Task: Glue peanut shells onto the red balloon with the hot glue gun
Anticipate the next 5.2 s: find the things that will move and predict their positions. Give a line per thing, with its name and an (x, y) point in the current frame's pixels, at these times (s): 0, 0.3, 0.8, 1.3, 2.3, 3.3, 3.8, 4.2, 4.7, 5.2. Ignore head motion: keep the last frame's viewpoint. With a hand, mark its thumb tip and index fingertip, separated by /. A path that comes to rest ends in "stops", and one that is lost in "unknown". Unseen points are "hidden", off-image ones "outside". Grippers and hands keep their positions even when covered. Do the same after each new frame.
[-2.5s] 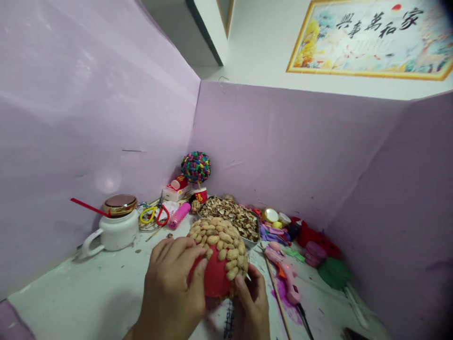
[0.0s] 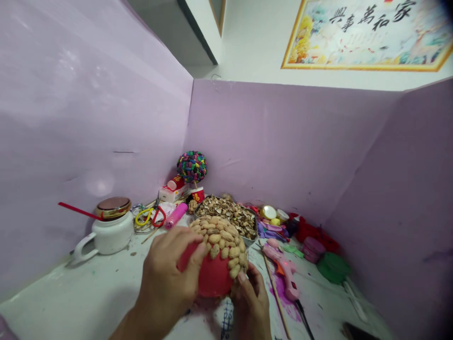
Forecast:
left hand: (200, 246)/(203, 240) (208, 254)/(217, 224) (216, 267)/(221, 231) (216, 269)/(219, 232) (207, 248)/(219, 229) (206, 256)/(210, 232) (205, 255)/(210, 232) (204, 253)/(215, 234) stops
right hand: (244, 271)/(245, 262) (249, 266)/(249, 258) (233, 271)/(235, 252) (229, 265)/(228, 251) (231, 261)/(227, 254) (227, 258)/(235, 241) (227, 259)/(235, 242) (221, 265)/(237, 242) (221, 266)/(237, 242) (223, 259)/(236, 241)

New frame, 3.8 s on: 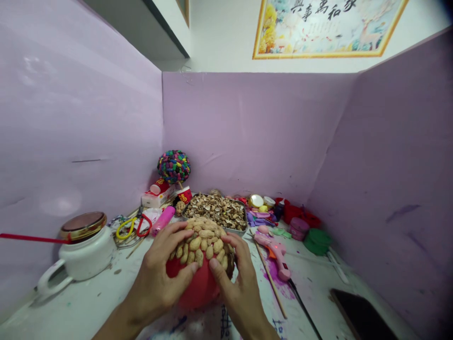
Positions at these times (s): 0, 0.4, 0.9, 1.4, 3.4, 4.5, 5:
red balloon partly covered with peanut shells: (200, 263) (201, 264) (201, 264) (202, 263) (165, 233) hidden hidden
left hand: (192, 260)/(194, 235) (190, 259)/(200, 236) (190, 257)/(201, 236) (192, 259)/(202, 233) (204, 257)/(217, 249) unknown
right hand: (216, 259)/(222, 240) (210, 267)/(224, 239) (210, 268)/(224, 239) (212, 260)/(223, 238) (214, 219)/(203, 213) (196, 201)/(197, 197) (198, 198)/(198, 194)

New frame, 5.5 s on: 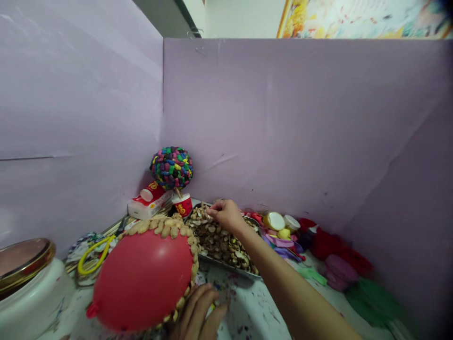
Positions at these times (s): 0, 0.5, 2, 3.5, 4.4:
peanut shell: (209, 212) (245, 319) outside outside outside
right hand: (206, 215)/(207, 211) (252, 334)/(249, 314) outside outside (318, 328)/(320, 339)

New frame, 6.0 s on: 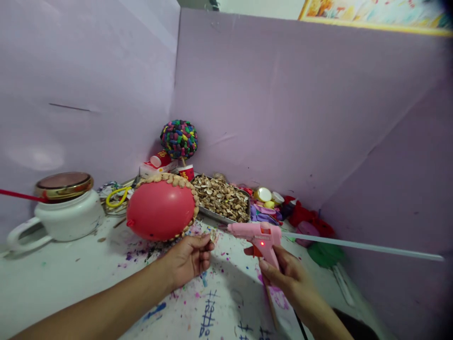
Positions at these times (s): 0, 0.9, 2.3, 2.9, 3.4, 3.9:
right hand: (257, 257)/(251, 249) (252, 262)/(250, 260) (251, 261)/(251, 261) (251, 260)/(251, 259) (252, 259)/(252, 258) (252, 262)/(255, 263)

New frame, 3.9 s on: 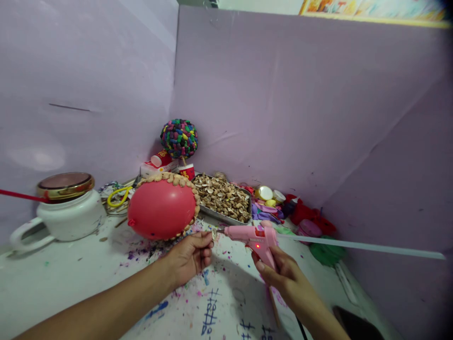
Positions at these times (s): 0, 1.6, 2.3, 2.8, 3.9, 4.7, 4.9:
right hand: (254, 260)/(257, 261) (262, 254)/(262, 273) (259, 257)/(266, 274) (257, 256)/(266, 274) (259, 255)/(256, 267) (259, 255)/(261, 269) (259, 255)/(262, 267)

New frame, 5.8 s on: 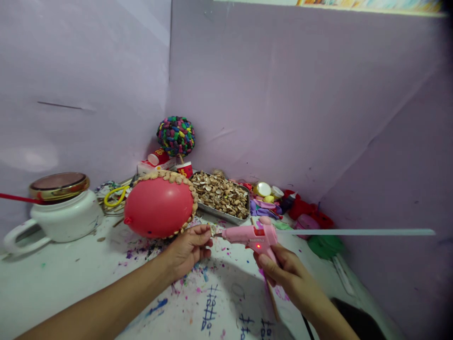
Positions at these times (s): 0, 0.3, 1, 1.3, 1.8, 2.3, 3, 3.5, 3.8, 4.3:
red balloon partly covered with peanut shells: (161, 205) (161, 205) (161, 205) (161, 205) (161, 205) (156, 204) (175, 228) (162, 231) (172, 232) (181, 231)
pink hot glue gun: (256, 238) (257, 239) (279, 238) (277, 243) (277, 248) stops
peanut shell: (214, 230) (214, 230) (213, 228) (214, 229) (166, 185) (121, 161) (152, 183) (159, 205) (174, 207) (186, 211)
left hand: (212, 235)/(209, 230) (211, 235)/(209, 230) (211, 235)/(209, 230) (212, 235)/(208, 230) (167, 189)/(171, 189) (121, 168)/(121, 162) (154, 189)/(150, 184) (157, 214)/(157, 204) (162, 230)/(188, 223) (170, 225)/(192, 217)
right hand: (257, 253)/(269, 269) (257, 254)/(268, 270) (282, 252)/(280, 252) (279, 255)/(277, 256) (240, 223)/(237, 220) (195, 192)/(178, 204) (212, 226)/(227, 208) (213, 227)/(221, 207) stops

